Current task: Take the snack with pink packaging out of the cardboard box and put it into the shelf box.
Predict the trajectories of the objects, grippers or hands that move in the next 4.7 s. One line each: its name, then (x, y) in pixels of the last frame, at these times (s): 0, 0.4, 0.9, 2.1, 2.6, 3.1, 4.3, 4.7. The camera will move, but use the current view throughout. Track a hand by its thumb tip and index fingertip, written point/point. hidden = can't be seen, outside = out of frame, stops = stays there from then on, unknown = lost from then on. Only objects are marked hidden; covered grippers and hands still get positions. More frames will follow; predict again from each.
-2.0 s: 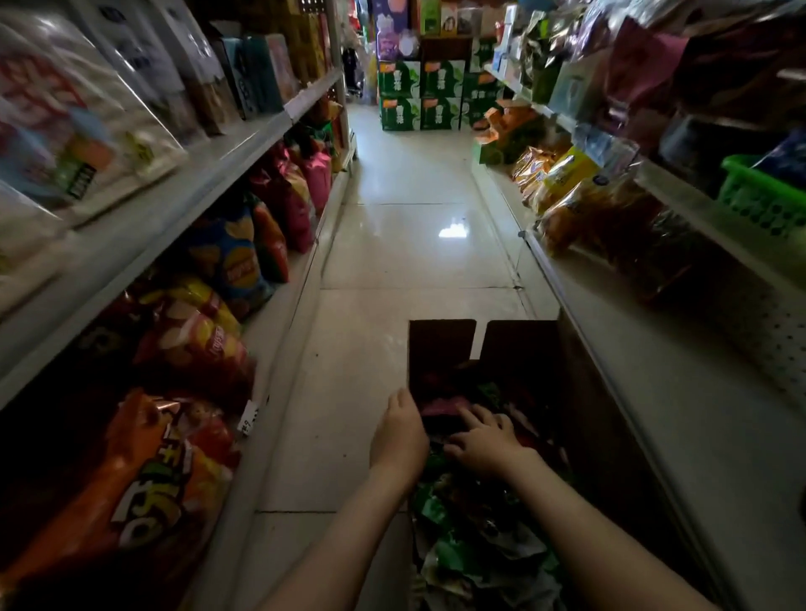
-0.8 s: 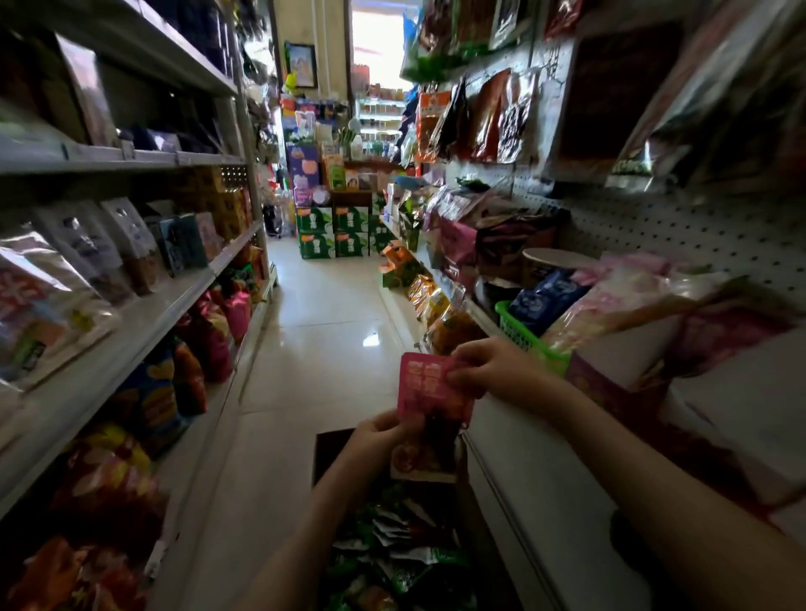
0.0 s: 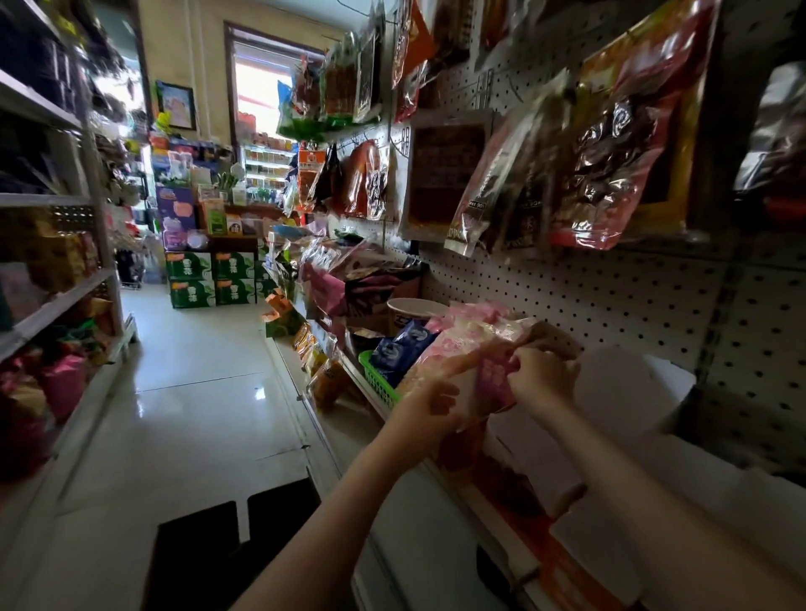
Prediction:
pink snack packet: hidden hidden hidden hidden (204, 536) (281, 444) (387, 375) (488, 363)
left hand: (460, 413)/(459, 391) (455, 407)/(453, 386) (275, 533)/(252, 503) outside/(159, 585) outside/(160, 586) (249, 454)/(277, 447) (361, 439)/(353, 426) (425, 416)/(418, 393)
right hand: (518, 369)/(507, 363) (518, 363)/(520, 335) (286, 494)/(273, 456) (223, 579)/(223, 560) (256, 531)/(250, 524) (292, 481)/(286, 479) (412, 337)/(415, 338) (504, 349)/(506, 348)

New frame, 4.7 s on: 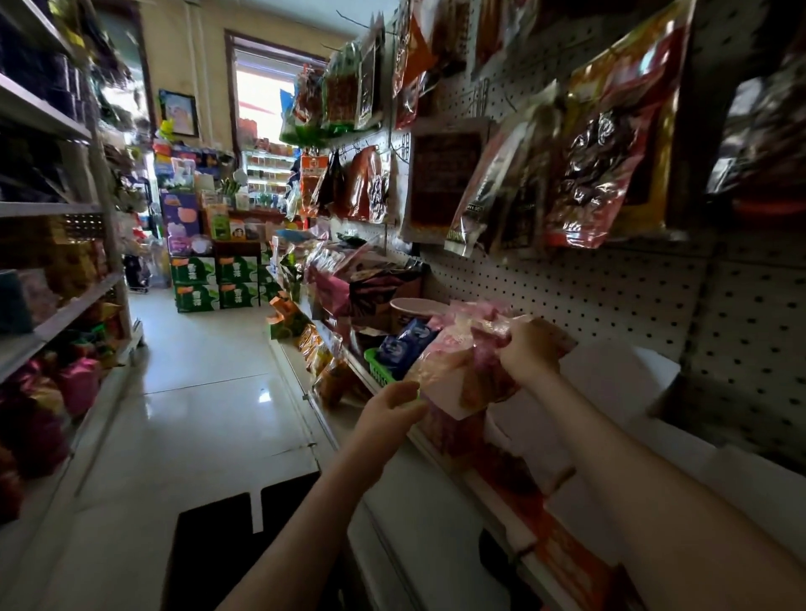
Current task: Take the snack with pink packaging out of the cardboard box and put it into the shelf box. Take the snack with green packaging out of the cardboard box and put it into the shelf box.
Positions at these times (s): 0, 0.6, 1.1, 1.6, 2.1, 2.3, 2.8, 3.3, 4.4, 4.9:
pink snack packet: (486, 355) (503, 370) stops
green and white snack packet: hidden hidden hidden hidden hidden outside (258, 582) (212, 608) (188, 431) (284, 235)
green and white snack packet: hidden hidden hidden hidden hidden hidden hidden outside (274, 425) (341, 234)
left hand: (428, 405)/(422, 384) (435, 411)/(429, 389) (318, 473)/(316, 447) outside outside outside (258, 578)/(266, 592) outside/(217, 609) (186, 472)/(199, 443) (289, 249)/(295, 261)
right hand: (502, 343)/(504, 342) (511, 367)/(521, 347) (327, 410)/(335, 372) outside outside (315, 592)/(314, 589) (274, 545)/(268, 525) outside (309, 394)/(298, 388) (393, 203)/(379, 189)

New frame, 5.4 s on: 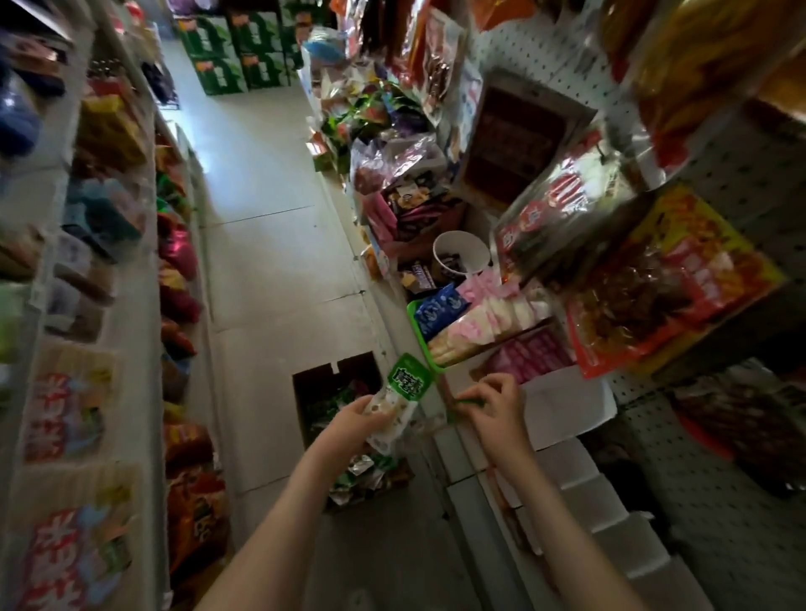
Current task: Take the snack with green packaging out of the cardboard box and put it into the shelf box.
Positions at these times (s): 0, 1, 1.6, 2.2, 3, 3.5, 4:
green and white snack packet: (399, 401) (501, 406) (511, 413) (548, 417) (560, 416) stops
green and white snack packet: (443, 417) (544, 408) (558, 392) stops
left hand: (394, 413)/(392, 404) (496, 417)/(497, 409) (503, 418)/(507, 413) (519, 416)/(513, 394) (523, 409)/(522, 390) (515, 414)/(528, 402) (530, 419)/(543, 403)
right hand: (458, 406)/(457, 405) (565, 411)/(564, 397) (583, 395)/(584, 385) (562, 413)/(568, 409) (579, 401)/(582, 382) (586, 378)/(585, 388) (586, 397)/(587, 385)

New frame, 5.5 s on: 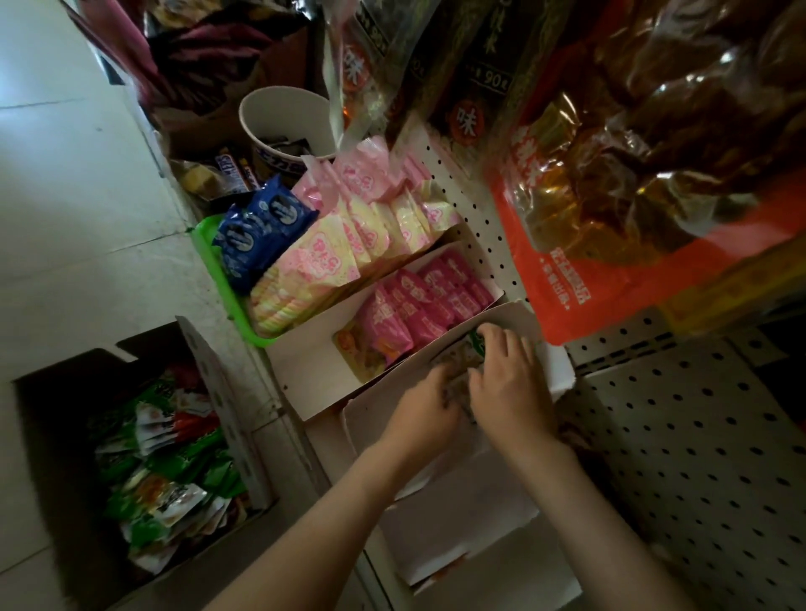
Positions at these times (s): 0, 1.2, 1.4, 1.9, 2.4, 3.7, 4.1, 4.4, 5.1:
green and white snack packets: hidden hidden hidden hidden (171, 442) (146, 537) (132, 532) (65, 542) outside
green and white snack packet: hidden hidden hidden hidden hidden (204, 458) (200, 470) (162, 447) outside
green and white snack packet: hidden hidden hidden hidden hidden hidden hidden (134, 471) outside
left hand: (462, 388)/(464, 358) (119, 482)/(113, 462) (129, 501)/(103, 490) (147, 501)/(142, 469) (133, 477)/(151, 484) (142, 513)/(147, 509) (128, 506)/(142, 502) (51, 509)/(95, 500) outside
right hand: (475, 372)/(483, 332) (166, 468)/(165, 456) (207, 477)/(195, 434) (201, 447)/(199, 444) (160, 443)/(152, 447) (173, 477)/(219, 447) (198, 483)/(196, 475) (157, 482)/(159, 469) outside

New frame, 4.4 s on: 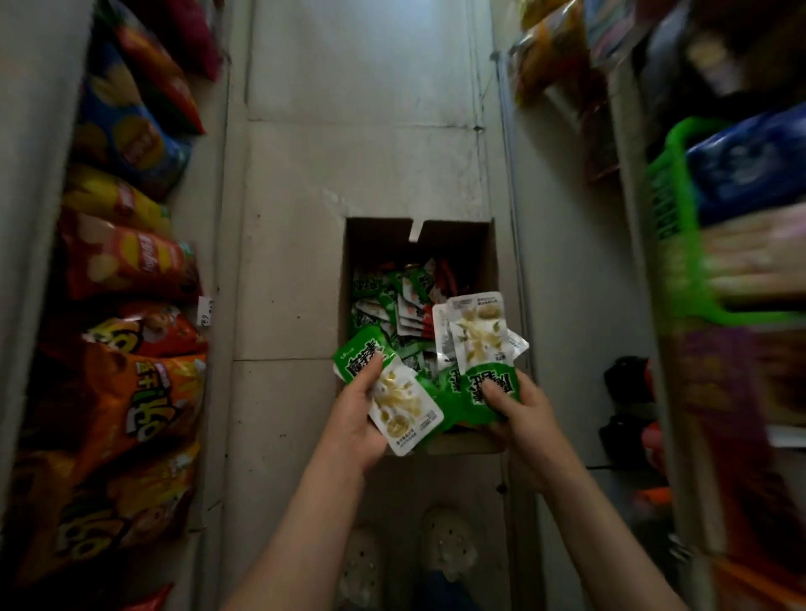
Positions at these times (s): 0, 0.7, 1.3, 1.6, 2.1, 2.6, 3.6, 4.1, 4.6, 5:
green and white snack packets: (388, 391) (527, 409) (701, 435) outside outside outside outside outside outside outside
green and white snack packet: (484, 350) (705, 303) outside outside outside outside outside hidden hidden hidden
green and white snack packet: (456, 359) (563, 316) (747, 370) outside outside outside outside outside outside outside
left hand: (391, 356)/(411, 365) (541, 223)/(686, 314) outside/(748, 359) outside outside outside outside outside outside outside
right hand: (478, 384)/(477, 370) (727, 417)/(654, 353) outside outside outside outside outside outside outside outside

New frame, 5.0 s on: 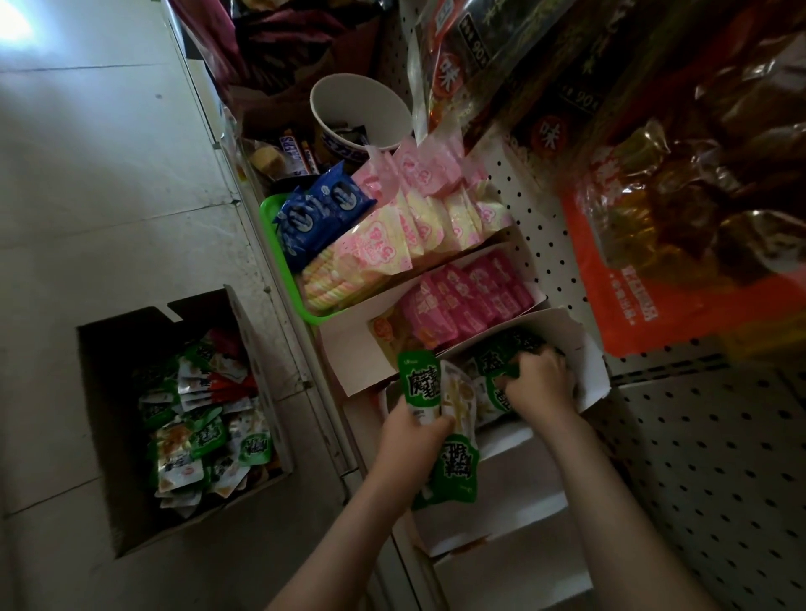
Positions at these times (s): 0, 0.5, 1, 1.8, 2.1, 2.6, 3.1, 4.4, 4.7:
green and white snack packets: (440, 422) (432, 398) (428, 398) stops
green and white snack packet: (501, 387) (501, 384) (505, 395) (492, 404) (498, 389) (497, 390) (504, 395) (531, 389) (534, 387)
left hand: (452, 414)/(444, 389) (440, 389)/(439, 367) (436, 391)/(432, 368) stops
right hand: (499, 375)/(511, 366) (527, 367)/(527, 354) (543, 371)/(539, 361) (508, 371)/(511, 370) (534, 364)/(531, 358) (520, 383)/(542, 324) (539, 371)/(549, 334) (464, 404)/(465, 360) (481, 379)/(474, 372)

